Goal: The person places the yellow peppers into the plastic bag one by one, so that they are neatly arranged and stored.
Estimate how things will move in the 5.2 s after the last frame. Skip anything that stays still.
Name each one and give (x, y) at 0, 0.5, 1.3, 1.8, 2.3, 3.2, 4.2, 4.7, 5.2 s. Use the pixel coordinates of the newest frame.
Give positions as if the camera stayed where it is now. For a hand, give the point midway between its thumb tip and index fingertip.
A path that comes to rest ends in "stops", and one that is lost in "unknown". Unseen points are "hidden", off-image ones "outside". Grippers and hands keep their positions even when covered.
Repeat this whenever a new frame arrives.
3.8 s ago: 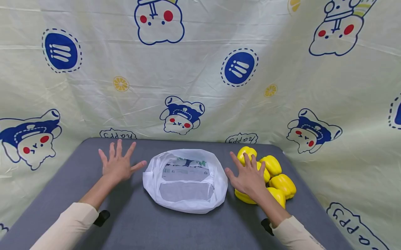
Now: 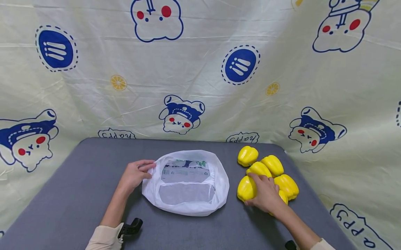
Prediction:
yellow bell pepper: (247, 188) (247, 187) (240, 173) (229, 164) (217, 162) (191, 163) (176, 168) stops
right hand: (252, 187) (251, 185) (245, 171) (235, 163) (223, 160) (199, 163) (185, 167) (182, 167) (181, 167)

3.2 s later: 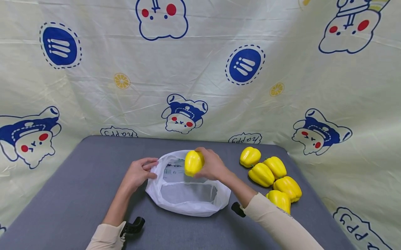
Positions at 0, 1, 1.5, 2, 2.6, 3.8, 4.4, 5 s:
yellow bell pepper: (194, 163) (178, 168) stops
right hand: (202, 163) (187, 167) (184, 167) (183, 167) (184, 165) (211, 160) (233, 166) (253, 175)

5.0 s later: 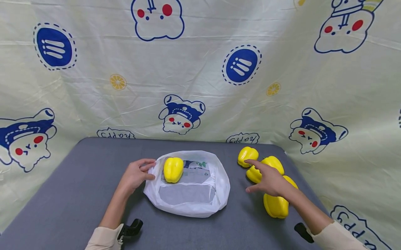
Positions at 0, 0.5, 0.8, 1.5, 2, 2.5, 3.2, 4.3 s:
yellow bell pepper: (276, 205) (276, 205) (276, 205) (276, 205) (276, 205) (275, 203) (274, 202) (255, 178)
right hand: (251, 175) (266, 181) (274, 185) (280, 197) (281, 200) (281, 200) (280, 201) (261, 179)

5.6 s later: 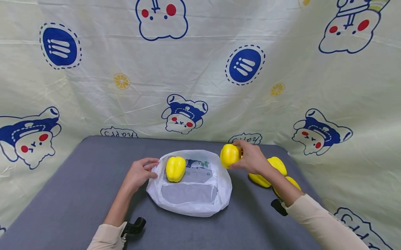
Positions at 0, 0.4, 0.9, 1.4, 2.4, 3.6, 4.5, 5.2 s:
yellow bell pepper: (230, 156) (218, 155) (204, 158) (198, 166) (193, 170) stops
right hand: (239, 155) (226, 153) (211, 157) (206, 164) (200, 169) (198, 169) (200, 165) (222, 159)

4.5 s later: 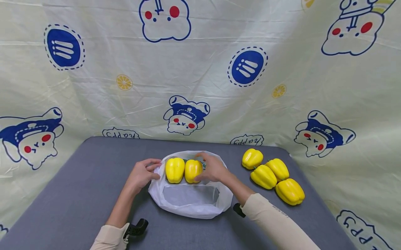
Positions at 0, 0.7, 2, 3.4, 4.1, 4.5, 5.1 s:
right hand: (202, 167) (224, 160) (265, 172) (266, 176) (267, 178) (267, 180) (263, 180)

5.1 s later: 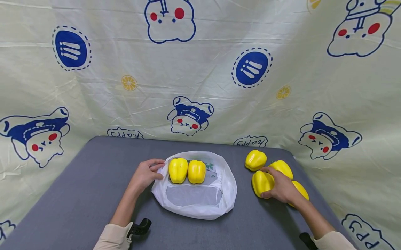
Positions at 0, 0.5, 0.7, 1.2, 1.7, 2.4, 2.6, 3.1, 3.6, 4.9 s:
yellow bell pepper: (263, 183) (262, 182) (262, 179) (250, 166) (234, 161) (217, 165) (217, 166) (215, 170) stops
right hand: (266, 182) (265, 180) (265, 177) (255, 164) (239, 160) (223, 163) (222, 165) (220, 168) (220, 171) (221, 172)

